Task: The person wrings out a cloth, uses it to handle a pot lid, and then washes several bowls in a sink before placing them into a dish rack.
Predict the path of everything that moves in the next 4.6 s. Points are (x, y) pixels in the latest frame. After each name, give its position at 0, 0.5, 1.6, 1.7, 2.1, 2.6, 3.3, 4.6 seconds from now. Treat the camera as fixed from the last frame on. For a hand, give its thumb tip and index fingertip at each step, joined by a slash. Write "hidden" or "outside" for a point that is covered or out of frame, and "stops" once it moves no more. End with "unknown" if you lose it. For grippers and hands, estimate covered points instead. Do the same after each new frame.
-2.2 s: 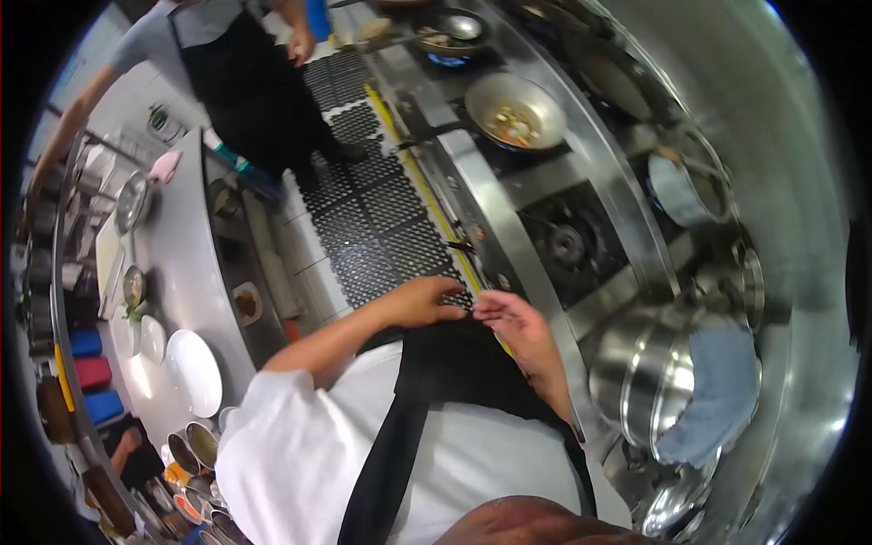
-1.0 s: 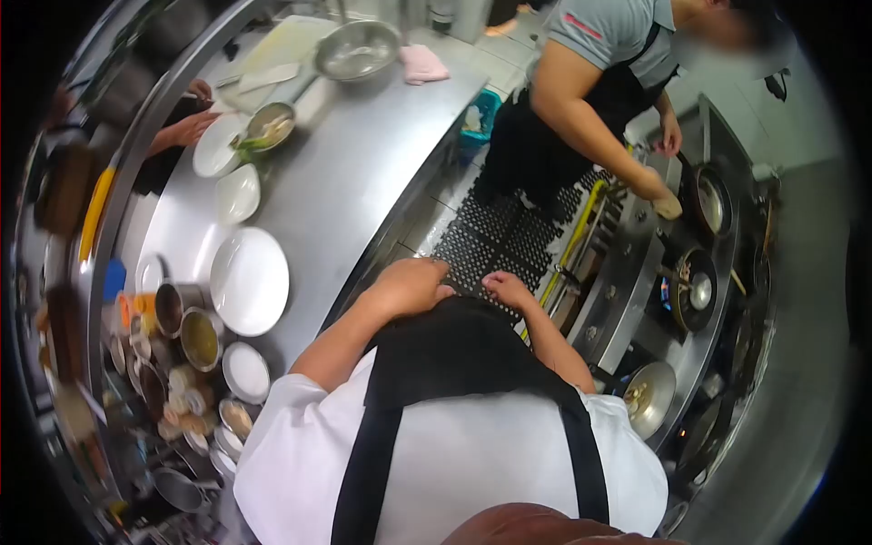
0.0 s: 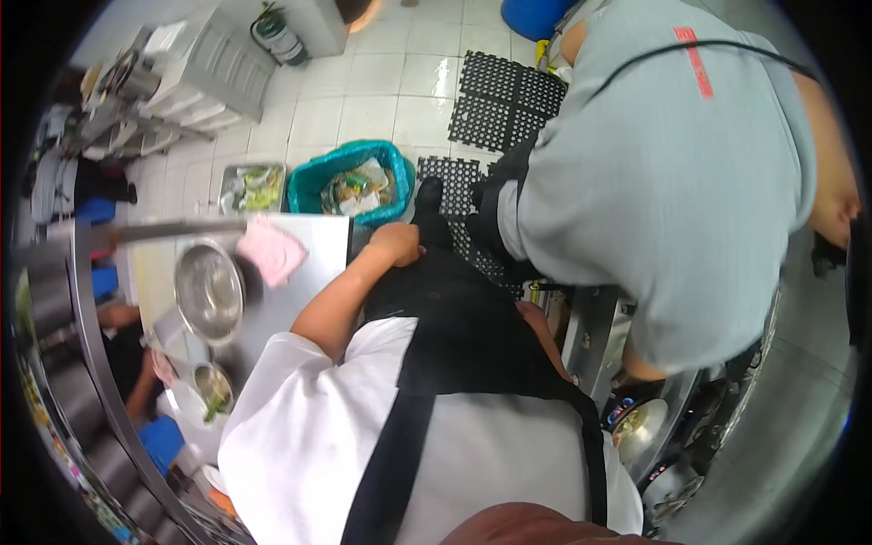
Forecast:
left hand: (424, 249)/(410, 240) (493, 103)/(485, 97) (378, 14)/(371, 21) (387, 6)/(380, 13) outside outside outside outside
right hand: (517, 307)/(514, 311) (527, 151)/(521, 156) (537, 3)/(539, 8) outside outside outside outside outside

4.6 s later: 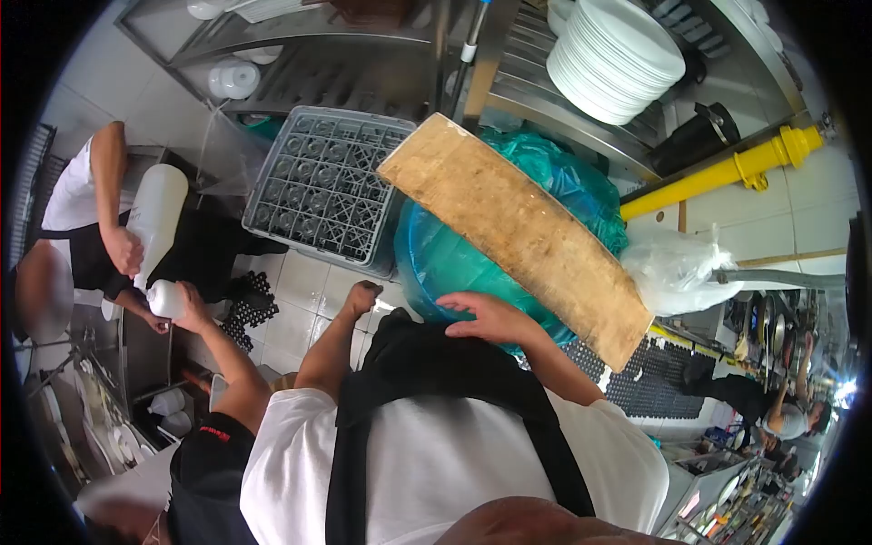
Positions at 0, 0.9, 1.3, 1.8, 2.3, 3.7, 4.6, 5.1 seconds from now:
left hand: (376, 301)/(381, 290) (375, 325)/(379, 319) (366, 349)/(369, 345) (386, 324)/(382, 328) (379, 334)/(374, 336) (315, 363)/(319, 348) (269, 218)/(271, 217) (278, 236)/(289, 232)

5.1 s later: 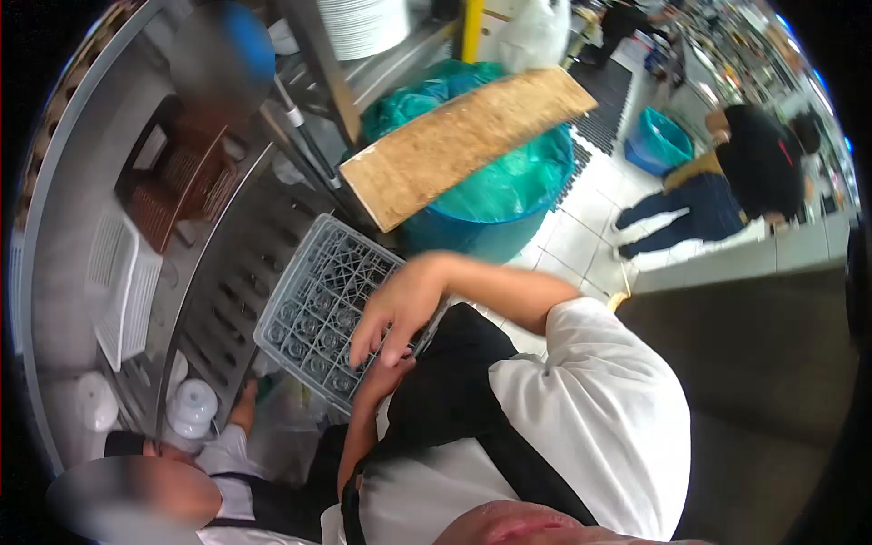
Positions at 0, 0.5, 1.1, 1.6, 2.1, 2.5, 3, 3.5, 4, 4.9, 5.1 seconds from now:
white bowl: (196, 401) (196, 401) (196, 401) (196, 401) (198, 396) (248, 384) (321, 330) (355, 317) (368, 311) (333, 322) (319, 341)
stack of white bowls: (185, 422) (185, 422) (185, 422) (185, 422) (185, 422) (185, 422) (188, 421) (199, 412) (239, 394) (315, 352) (310, 355)
left hand: (411, 360)/(407, 352) (418, 372)/(412, 366) (345, 411)/(347, 413) (244, 419)/(246, 419) (198, 399)/(201, 404) (270, 409)/(268, 402) (191, 423)/(181, 428) (190, 408)/(181, 413) (248, 418)/(240, 414) (329, 379)/(324, 367) (312, 366)/(303, 365)
right hand: (392, 366)/(356, 364) (432, 422)/(399, 423) (354, 341)/(328, 335) (295, 407)/(295, 404) (306, 407)/(308, 395) (259, 380)/(276, 376) (340, 343)/(341, 331) (374, 332)/(379, 323) (390, 324)/(392, 316) (364, 329)/(358, 308) (346, 345)/(338, 328)

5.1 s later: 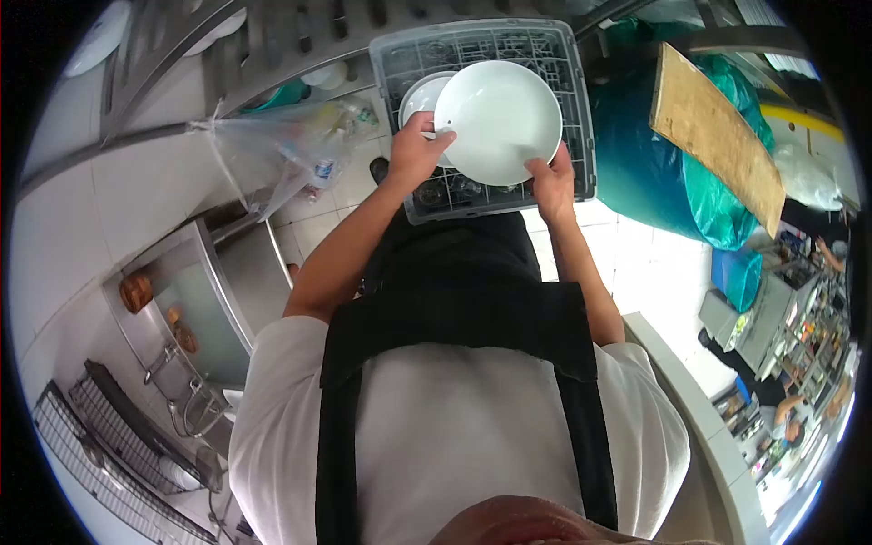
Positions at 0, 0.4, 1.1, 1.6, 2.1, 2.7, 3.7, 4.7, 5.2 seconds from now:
white bowl: (497, 123) (456, 124) (324, 181) (189, 291) (186, 292) (186, 298) (177, 304) (481, 133) (472, 120)
left hand: (451, 134)/(435, 122) (424, 134)/(398, 137) (298, 196)/(290, 207) (187, 302)/(190, 308) (221, 288)/(223, 287) (208, 281)/(214, 282) (218, 317)/(212, 314) (275, 306)/(262, 312) (302, 164)/(297, 163)
right hand: (531, 161)/(534, 135) (500, 165)/(507, 123) (357, 208)/(340, 157) (190, 308)/(166, 294) (179, 289)/(163, 287) (182, 297)/(162, 300) (167, 292)/(157, 293) (505, 155)/(504, 146) (496, 123)/(518, 110)

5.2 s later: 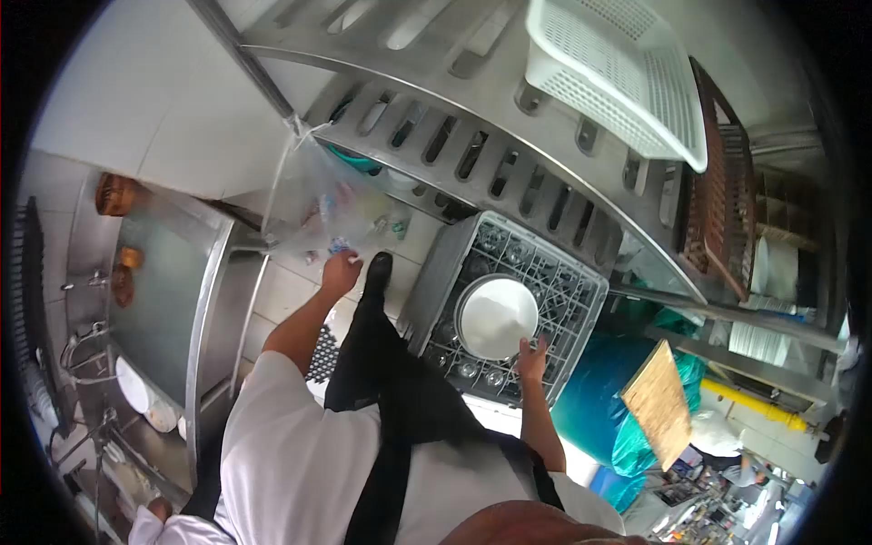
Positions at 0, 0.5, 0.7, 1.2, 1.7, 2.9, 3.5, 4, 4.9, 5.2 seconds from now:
shallow white bowl: hidden (386, 35) (388, 35) (406, 48) (429, 130) (569, 313) stops
cream plate: hidden hidden hidden hidden (430, 140) (562, 313) stops
stack of cream plates: hidden hidden hidden hidden hidden (372, 18) (378, 27) (368, 39) (571, 373) (555, 421)
left hand: (361, 261)/(354, 253) (392, 83)/(381, 78) (395, 82)/(387, 74) (405, 99)/(408, 84) (413, 156)/(419, 143) (374, 150)/(364, 134) (357, 77)/(355, 67) (360, 85)/(360, 73) (495, 368)/(504, 368) (553, 381)/(568, 364)
right hand: (524, 341)/(541, 338) (519, 333)/(544, 328) (504, 344)/(534, 338) (490, 328)/(504, 322) (428, 221)/(436, 217) (561, 333)/(559, 330) (554, 362)/(552, 365) (557, 354)/(557, 356) (556, 371)/(536, 349) (522, 441)/(532, 427)

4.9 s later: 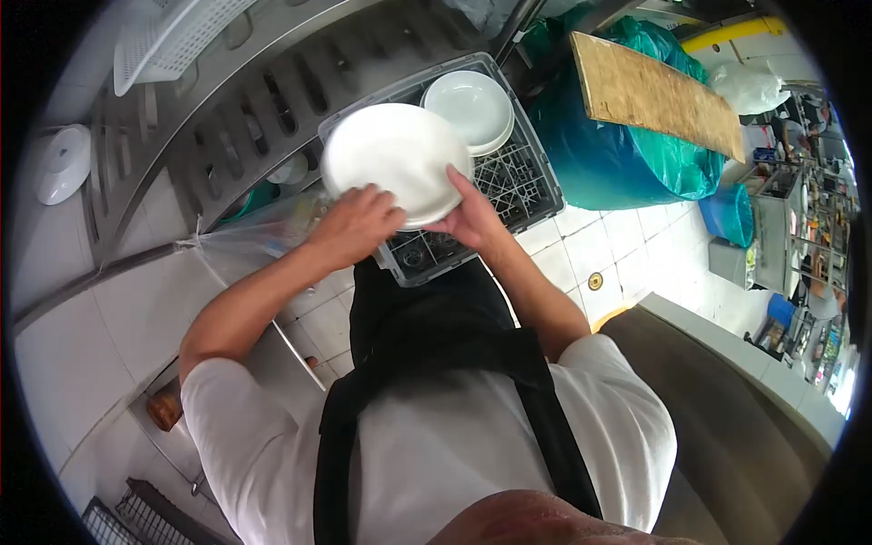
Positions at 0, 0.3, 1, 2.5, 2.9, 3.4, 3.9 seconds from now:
stack of white bowls: (407, 184) (407, 184) (407, 184) (407, 184) (409, 185) (460, 132) (470, 107)
shallow white bowl: (467, 109) (467, 109) (447, 89) (409, 188) (410, 183) (460, 129) (469, 103)
stack of cream plates: (396, 163) (535, 208) (547, 193) (475, 101) stops
left hand: (382, 229)/(390, 220) (476, 177)/(470, 149) (412, 104)/(411, 105) (374, 198)/(360, 195) (377, 187)/(369, 182) (428, 137)/(425, 142) (443, 127)/(427, 123)
right hand: (452, 168)/(430, 169) (546, 254)/(551, 230) (560, 237)/(570, 213) (447, 203)/(463, 174) (437, 193)/(446, 183) (497, 135)/(515, 127) (500, 87)/(517, 71)

